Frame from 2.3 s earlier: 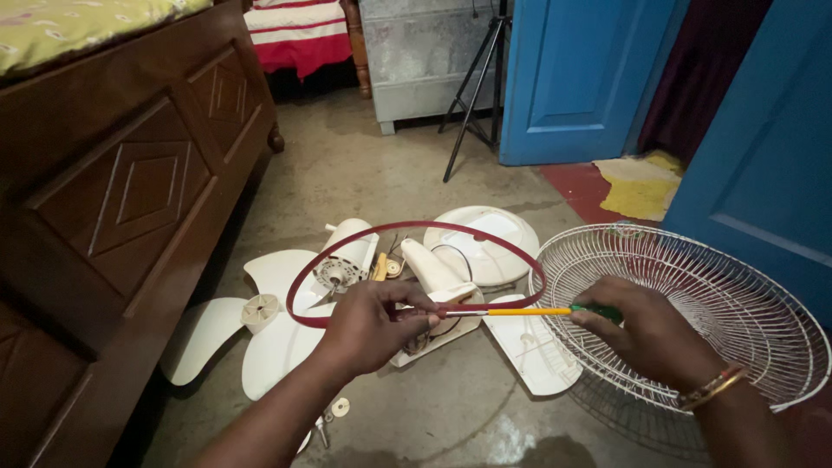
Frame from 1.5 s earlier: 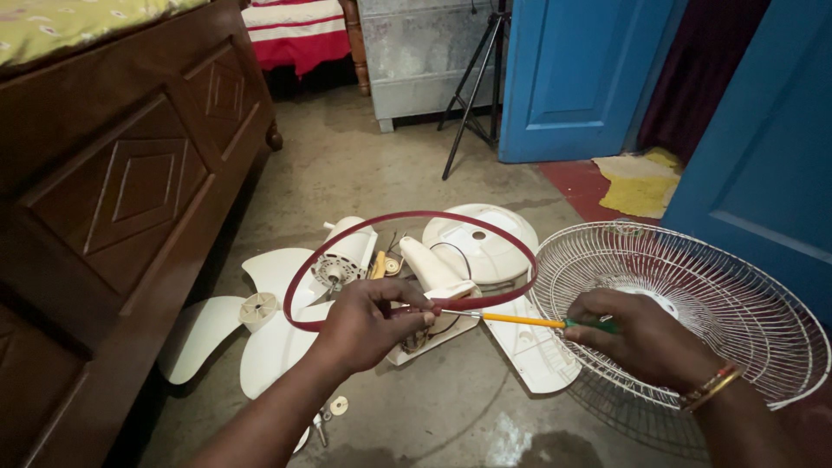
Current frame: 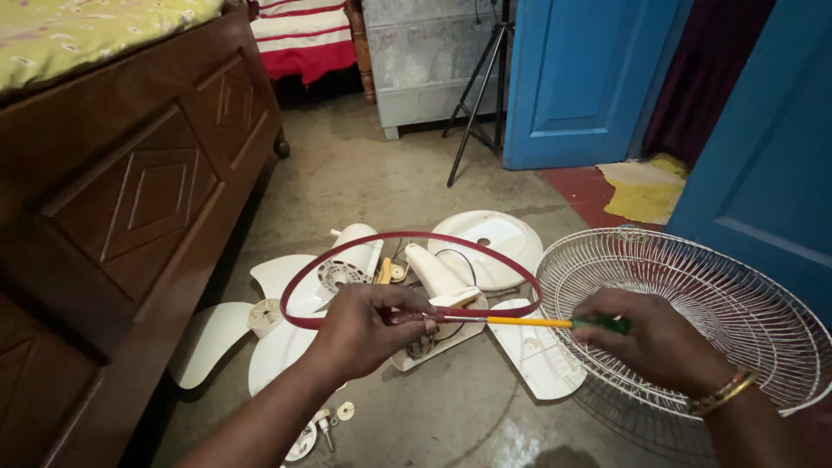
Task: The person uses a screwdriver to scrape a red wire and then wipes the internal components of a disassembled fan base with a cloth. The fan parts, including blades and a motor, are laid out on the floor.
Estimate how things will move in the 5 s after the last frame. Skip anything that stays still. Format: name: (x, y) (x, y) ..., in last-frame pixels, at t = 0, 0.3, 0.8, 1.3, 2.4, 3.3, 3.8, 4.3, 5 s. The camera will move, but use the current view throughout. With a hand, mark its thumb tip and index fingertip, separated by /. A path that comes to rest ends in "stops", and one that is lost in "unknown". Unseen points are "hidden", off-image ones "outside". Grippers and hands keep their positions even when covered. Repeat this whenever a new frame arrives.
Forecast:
red plastic fan guard ring: (451, 312) (448, 302) (449, 307) (447, 308) (447, 302) (465, 319) (445, 319) (434, 307) (412, 212)
yellow screwdriver with green handle: (541, 322) (536, 317) (538, 320) (536, 320) (532, 321) (546, 333) (535, 326) (571, 307) (495, 278)
left hand: (428, 330)/(429, 317) (426, 318)/(427, 306) (430, 322)/(430, 313) (431, 325)/(428, 314) (426, 319)/(427, 307) (440, 337)/(441, 325) (427, 334)/(425, 324) (409, 319)/(405, 296) (381, 186)/(383, 177)
right hand: (568, 337)/(569, 320) (563, 334)/(560, 316) (562, 339)/(573, 325) (562, 337)/(575, 326) (558, 341)/(562, 325) (569, 347)/(579, 346) (560, 342)/(565, 330) (558, 331)/(579, 321) (442, 319)/(440, 325)

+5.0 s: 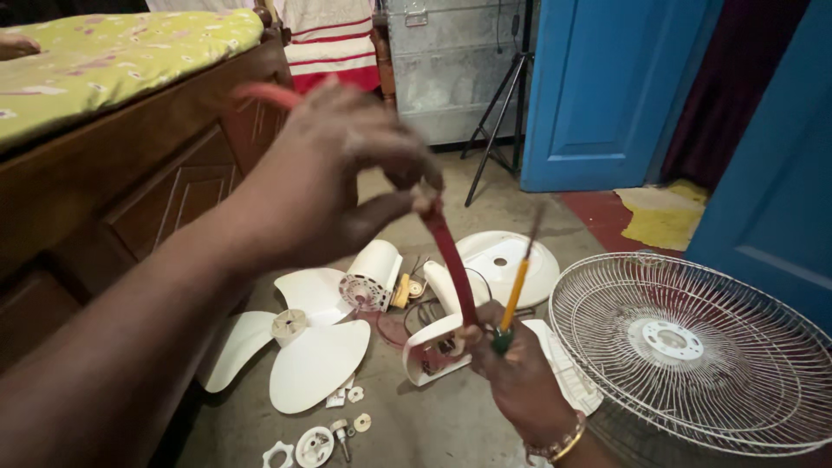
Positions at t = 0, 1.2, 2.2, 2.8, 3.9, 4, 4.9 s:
red plastic fan guard ring: (439, 231) (405, 322) (409, 335) (412, 345) stops
yellow screwdriver with green handle: (515, 294) (467, 364) (447, 372) (446, 380) (445, 387) (444, 389) (441, 394)
left hand: (415, 210)/(417, 201) (384, 285)/(406, 299) (393, 286)/(407, 306) (393, 298)/(410, 310) (385, 303)/(400, 320) stops
right hand: (465, 331)/(462, 337) (483, 400)/(476, 395) (462, 411)/(458, 407) (461, 414)/(463, 438) (456, 418)/(467, 438) (456, 421)/(467, 441) (458, 424)/(458, 455)

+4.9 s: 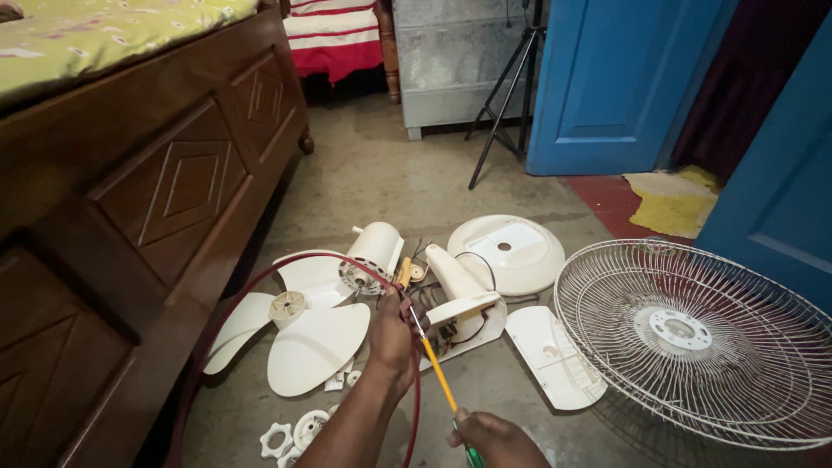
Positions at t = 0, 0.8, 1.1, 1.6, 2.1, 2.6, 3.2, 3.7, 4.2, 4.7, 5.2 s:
left hand: (392, 286)/(404, 302) (391, 291)/(405, 313) (388, 289)/(402, 310) (388, 290)/(403, 312) (384, 289)/(402, 311) (387, 292)/(405, 315) (387, 290)/(403, 311) (385, 291)/(401, 314) (392, 289)/(413, 298) (394, 290)/(388, 284) (383, 284)/(388, 281)
right hand: (461, 414)/(460, 445) (461, 417)/(470, 424) (472, 409)/(468, 442) (475, 406)/(466, 438) (478, 403)/(460, 434) (465, 413)/(468, 432) (472, 408)/(458, 439) (472, 409)/(456, 438) (459, 412)/(463, 425) (468, 412)/(451, 426) (463, 409)/(444, 418)

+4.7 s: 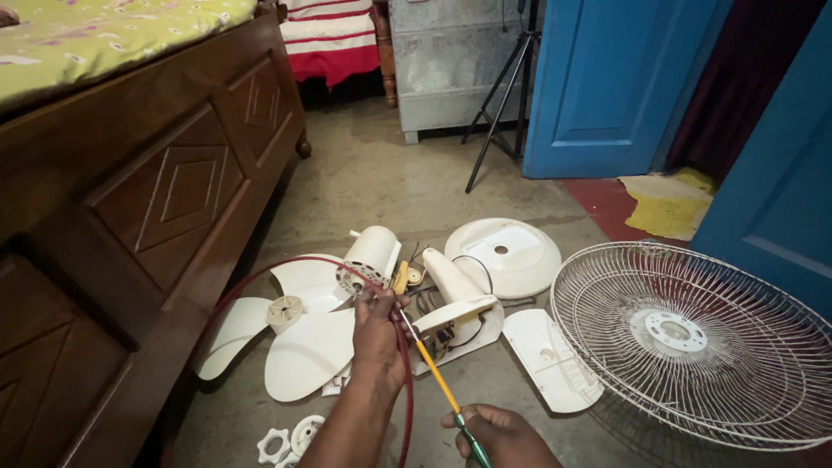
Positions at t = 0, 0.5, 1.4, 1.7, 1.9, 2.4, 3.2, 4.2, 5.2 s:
red plastic fan guard ring: (400, 335) (396, 342) (393, 335) (393, 336) (392, 336) (396, 338) (398, 345) stops
left hand: (390, 293)/(384, 286) (378, 286)/(383, 283) (384, 300)/(380, 289) (386, 300)/(382, 286) (385, 300)/(380, 287) (387, 302)/(383, 291) (391, 310)/(386, 297) (395, 312)/(391, 302) (396, 314)/(390, 301)
right hand: (465, 414)/(448, 428) (460, 410)/(440, 419) (466, 396)/(461, 429) (472, 395)/(454, 427) (462, 408)/(462, 425) (466, 400)/(472, 430) (478, 396)/(458, 440) (477, 399)/(464, 446) (472, 405)/(461, 441)

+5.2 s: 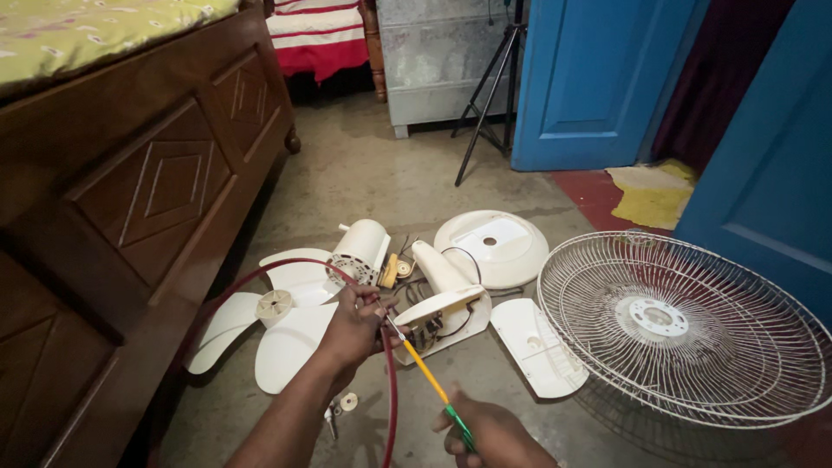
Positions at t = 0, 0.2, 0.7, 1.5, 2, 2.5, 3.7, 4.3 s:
red plastic fan guard ring: (386, 342) (386, 342) (386, 342) (387, 347) (387, 347) (383, 346) (418, 319) (441, 383)
yellow screwdriver with green handle: (432, 380) (429, 373) (433, 375) (433, 382) (433, 383) (469, 383) hidden hidden
left hand: (381, 307)/(376, 294) (380, 308)/(373, 295) (379, 307)/(374, 293) (380, 312)/(375, 295) (379, 314)/(374, 298) (378, 315)/(373, 301) (437, 339)/(432, 332) (436, 340)/(431, 329)
right hand: (456, 394)/(446, 430) (452, 400)/(456, 428) (455, 400)/(454, 416) (459, 395)/(446, 421) (455, 393)/(442, 430) (484, 405)/(493, 407) (434, 381)/(435, 367) (441, 361)/(435, 359)

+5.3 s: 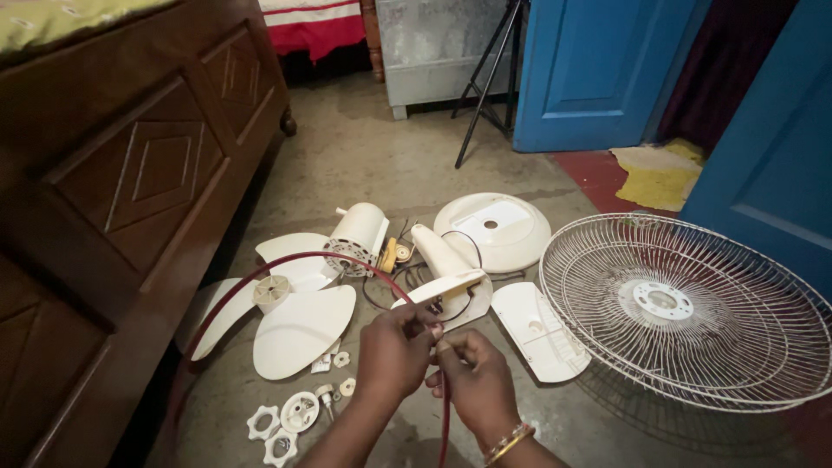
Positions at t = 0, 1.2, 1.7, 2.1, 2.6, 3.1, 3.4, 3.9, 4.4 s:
red plastic fan guard ring: (445, 371) (431, 352) (406, 346) (386, 329) (388, 322) (390, 322) stops
yellow screwdriver with green handle: hidden hidden (476, 414) (466, 340) (434, 353) (434, 353) (439, 360) stops
left hand: (435, 331)/(430, 325) (422, 320)/(422, 311) (397, 301)/(397, 299) (374, 286)/(372, 280) (379, 281)/(376, 276) (379, 280)/(377, 275) (381, 285)/(383, 281) stops
right hand: (441, 346)/(438, 351) (427, 364)/(430, 349) (492, 426)/(500, 415) (486, 371)/(482, 372) (451, 375)/(452, 383) (452, 375)/(449, 381) (457, 377)/(451, 391) stops

